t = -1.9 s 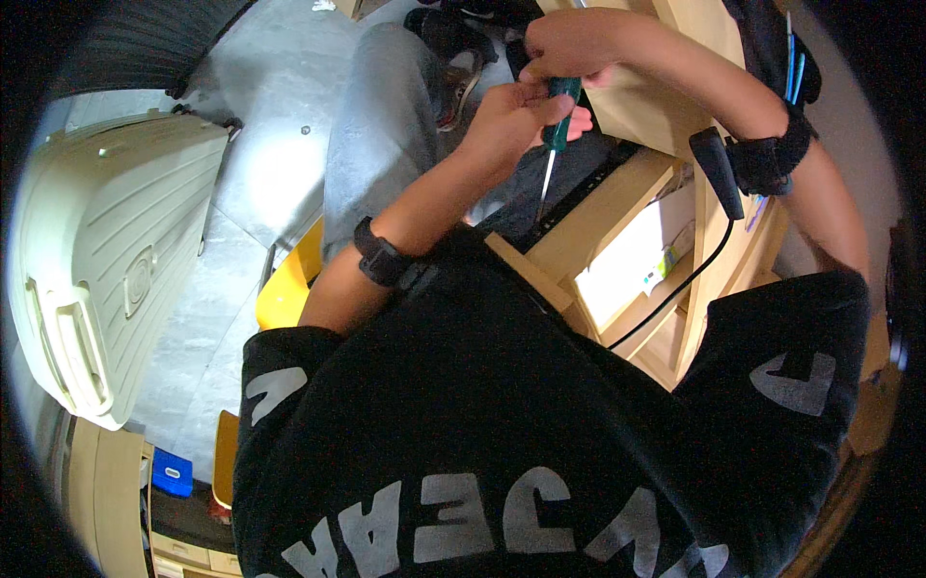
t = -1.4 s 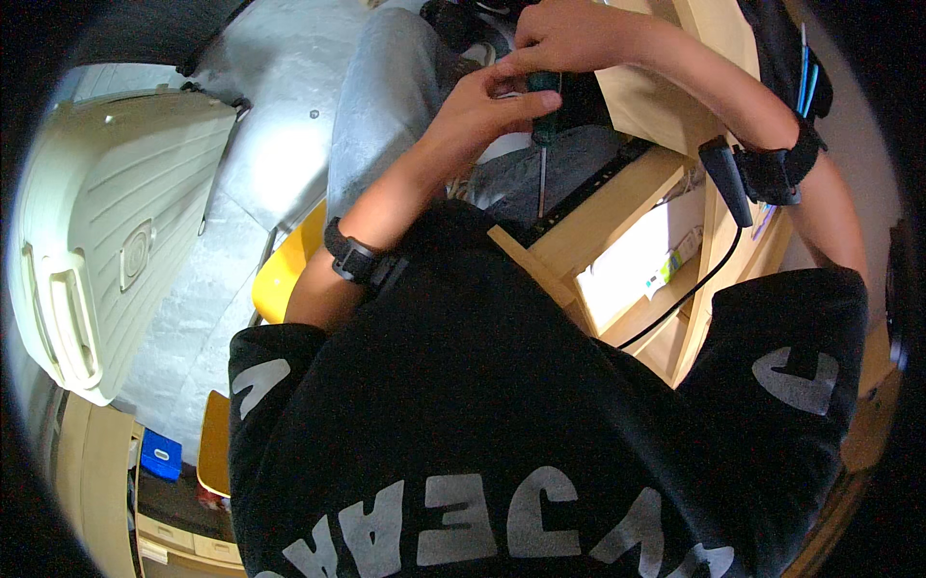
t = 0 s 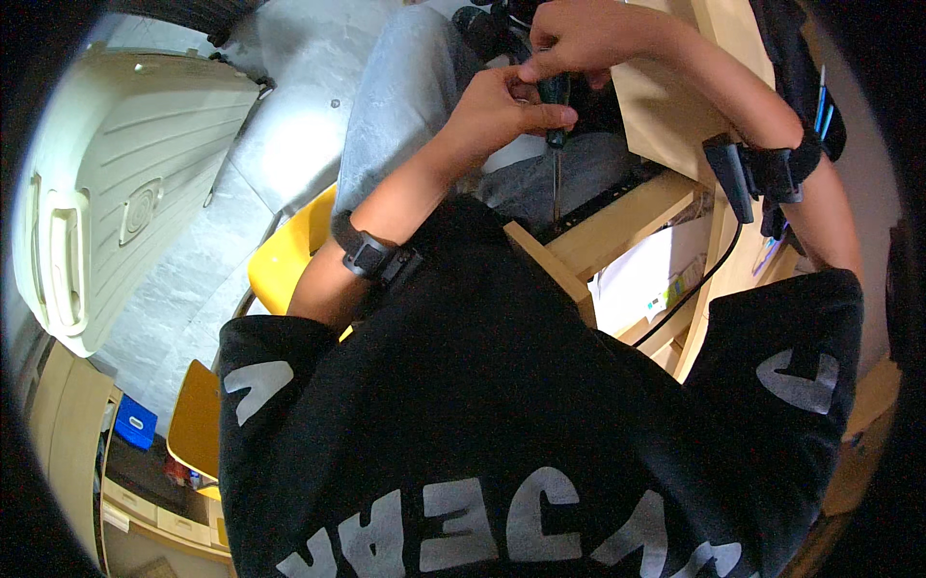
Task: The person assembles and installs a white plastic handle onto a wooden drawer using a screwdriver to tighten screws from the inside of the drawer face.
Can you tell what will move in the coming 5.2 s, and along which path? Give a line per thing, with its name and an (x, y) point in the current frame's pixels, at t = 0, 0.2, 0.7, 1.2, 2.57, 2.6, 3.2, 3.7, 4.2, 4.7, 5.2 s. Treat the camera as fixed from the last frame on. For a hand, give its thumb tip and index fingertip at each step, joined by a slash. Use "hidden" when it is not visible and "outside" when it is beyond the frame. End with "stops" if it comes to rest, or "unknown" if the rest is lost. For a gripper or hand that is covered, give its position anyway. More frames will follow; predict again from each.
green-handled screwdriver: (556, 137) (561, 140) (565, 139) (560, 137) (689, 347) (680, 368) (718, 314) (736, 340) stops
white drawer handle: hidden hidden hidden hidden hidden hidden (827, 72) (884, 218) (765, 442) (791, 371) (802, 330)
small metal screw: hidden hidden hidden hidden hidden hidden hidden hidden (747, 316) (763, 290) hidden
small metal screw: hidden hidden hidden hidden hidden hidden hidden outside (704, 311) (734, 269) (737, 237)
left hand: (566, 118)/(558, 96) (571, 111)/(573, 103) (575, 108)/(577, 102) (567, 111)/(567, 98) (503, 237)/(528, 199) (507, 237)/(530, 201) outside outside (742, 298)/(722, 296) (766, 251)/(753, 261) (768, 214)/(759, 227)
right hand: (547, 77)/(555, 70) (527, 62)/(540, 65) (549, 70)/(539, 57) (546, 72)/(581, 65) (696, 420)/(711, 359) (678, 433)/(694, 374) (707, 344)/(715, 336) (717, 371)/(730, 361) (744, 322)/(730, 312) (766, 298)/(757, 285) (739, 261)/(740, 264)

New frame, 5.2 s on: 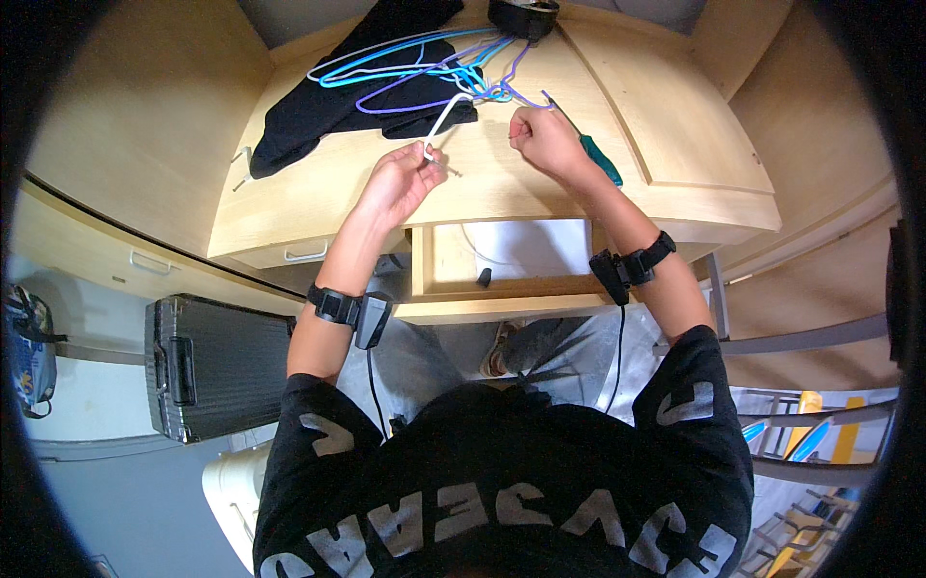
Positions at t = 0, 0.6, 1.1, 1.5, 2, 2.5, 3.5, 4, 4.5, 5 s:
white drawer handle: (441, 118) (444, 115) (423, 129) (440, 204) (458, 280) (452, 291) (446, 290) (465, 295) (463, 298) (458, 233)
small metal screw: (451, 171) (461, 154) (448, 162) hidden hidden hidden hidden hidden hidden hidden
left hand: (421, 141)/(434, 150) (435, 140)/(451, 146) (421, 152)/(440, 157) (421, 168)/(436, 165) (436, 286)/(435, 285) (438, 328)/(434, 323) (434, 329)/(431, 326) (436, 335)/(428, 335) (438, 338)/(426, 337) (426, 281)/(428, 283)
right hand: (515, 135)/(520, 133) (463, 160)/(477, 162) (454, 169)/(457, 172) (457, 178)/(460, 184) (519, 273)/(518, 274) (502, 325)/(511, 320) (525, 141)/(529, 141) (573, 312)/(570, 316) (565, 321)/(568, 318) (577, 343)/(568, 282)

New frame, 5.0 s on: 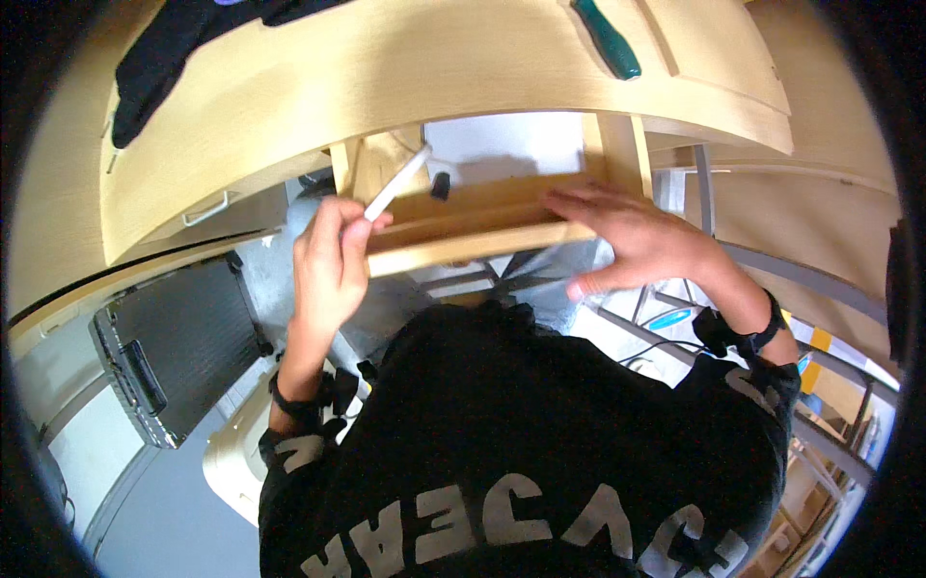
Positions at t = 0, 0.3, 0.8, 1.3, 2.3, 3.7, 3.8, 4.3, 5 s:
white drawer handle: (396, 184) (473, 240) (492, 247) (505, 261) (521, 272) (523, 277) stops
wooden drawer: (489, 195) (513, 163) (492, 167) (480, 195) (486, 215) stops
left hand: (360, 222)/(363, 223) (419, 250)/(417, 242) (451, 239)/(457, 242) (475, 261)/(476, 254) (483, 277)/(489, 271) (482, 278)/(489, 273) (482, 279)/(488, 275) stops
right hand: (575, 282)/(557, 194) (563, 235)/(555, 198) (556, 167)/(547, 142) (486, 170)/(485, 169) (480, 227)/(470, 227) (474, 231)/(466, 233) stops

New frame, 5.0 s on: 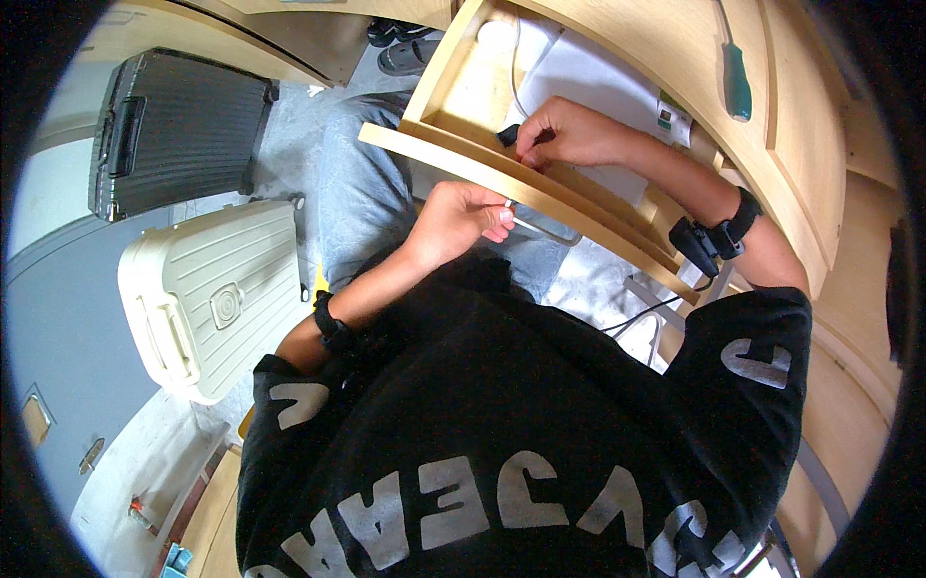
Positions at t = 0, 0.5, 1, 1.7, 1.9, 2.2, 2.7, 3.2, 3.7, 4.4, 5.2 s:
left hand: (508, 211)/(513, 210) (508, 209)/(515, 210) (509, 205)/(516, 208) (504, 200)/(514, 203) (506, 200)/(516, 201) (506, 198)/(520, 200) (508, 192)/(519, 199) (507, 197)/(518, 201) (509, 196)/(519, 199) (509, 199)/(516, 202) (561, 234)/(570, 233)
right hand: (528, 161)/(523, 160) (528, 165)/(520, 162) (523, 161)/(530, 165) (515, 153)/(526, 157) (523, 162)/(530, 163) (516, 154)/(533, 158) (517, 150)/(531, 161) (518, 156)/(534, 161) (517, 147)/(533, 154) (507, 151)/(529, 165) (511, 163)/(523, 167)

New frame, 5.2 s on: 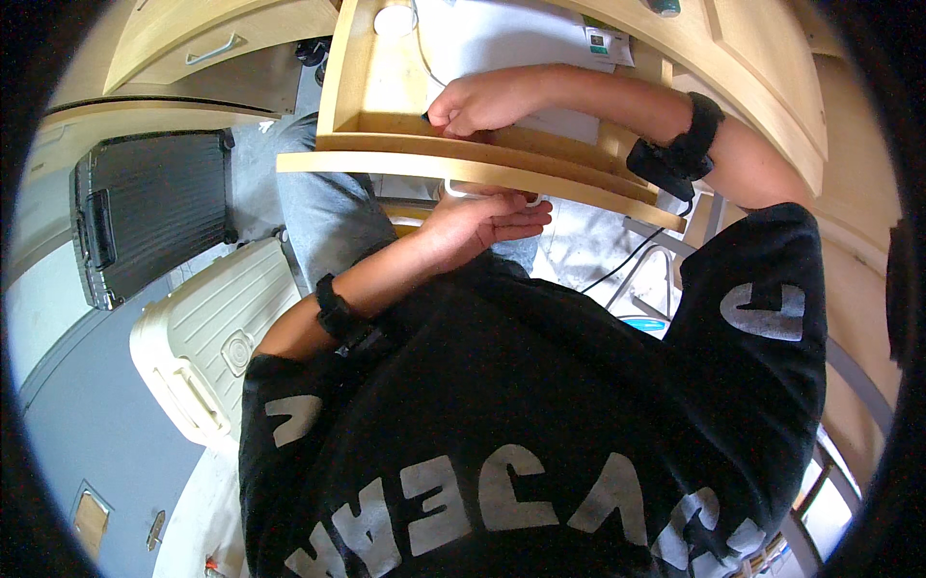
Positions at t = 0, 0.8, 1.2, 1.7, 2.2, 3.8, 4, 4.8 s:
white drawer handle: (483, 195) (485, 200) (484, 199) (482, 199) (484, 199) hidden (484, 224) hidden
left hand: (520, 196)/(534, 191) (521, 199)/(537, 196) (521, 198)/(535, 193) (522, 198)/(533, 182) (528, 207)/(534, 178) (522, 233)/(520, 229) (521, 222)/(528, 218) (506, 234)/(507, 215)
right hand: (449, 139)/(463, 139) (549, 158)/(541, 157) (548, 159)/(544, 157) (541, 155)/(544, 151) (541, 158)/(549, 163) (529, 191)/(529, 193) (522, 177)/(538, 183) (515, 181)/(516, 177)

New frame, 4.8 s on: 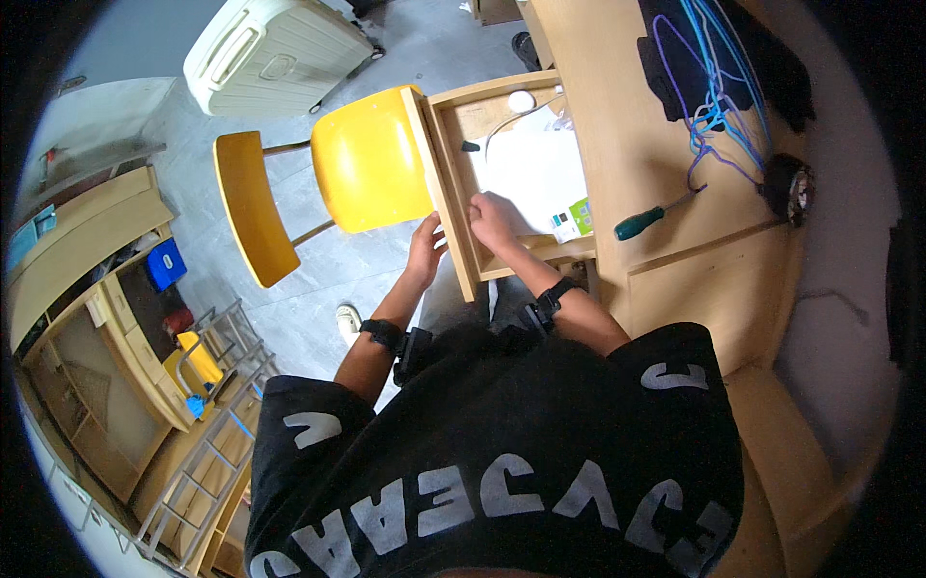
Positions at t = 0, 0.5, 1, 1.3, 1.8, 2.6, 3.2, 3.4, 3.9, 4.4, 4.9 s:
green-handled screwdriver: (655, 214) (655, 214) (655, 214) (655, 214) (666, 210) (522, 178) (513, 153) stops
left hand: (435, 214)/(447, 211) (464, 234)/(444, 206) (463, 224)/(439, 200) (459, 223)/(445, 205) (452, 188)/(430, 170) (456, 189)/(436, 177) stops
right hand: (470, 206)/(473, 206) (468, 201)/(469, 206) (465, 207)/(464, 211) (461, 205)/(461, 212) (653, 199)/(683, 208) (538, 170)/(547, 152) (537, 146)/(548, 132) (536, 147)/(546, 134) (541, 145)/(545, 133) (541, 137)/(538, 131) (533, 136)/(529, 131)

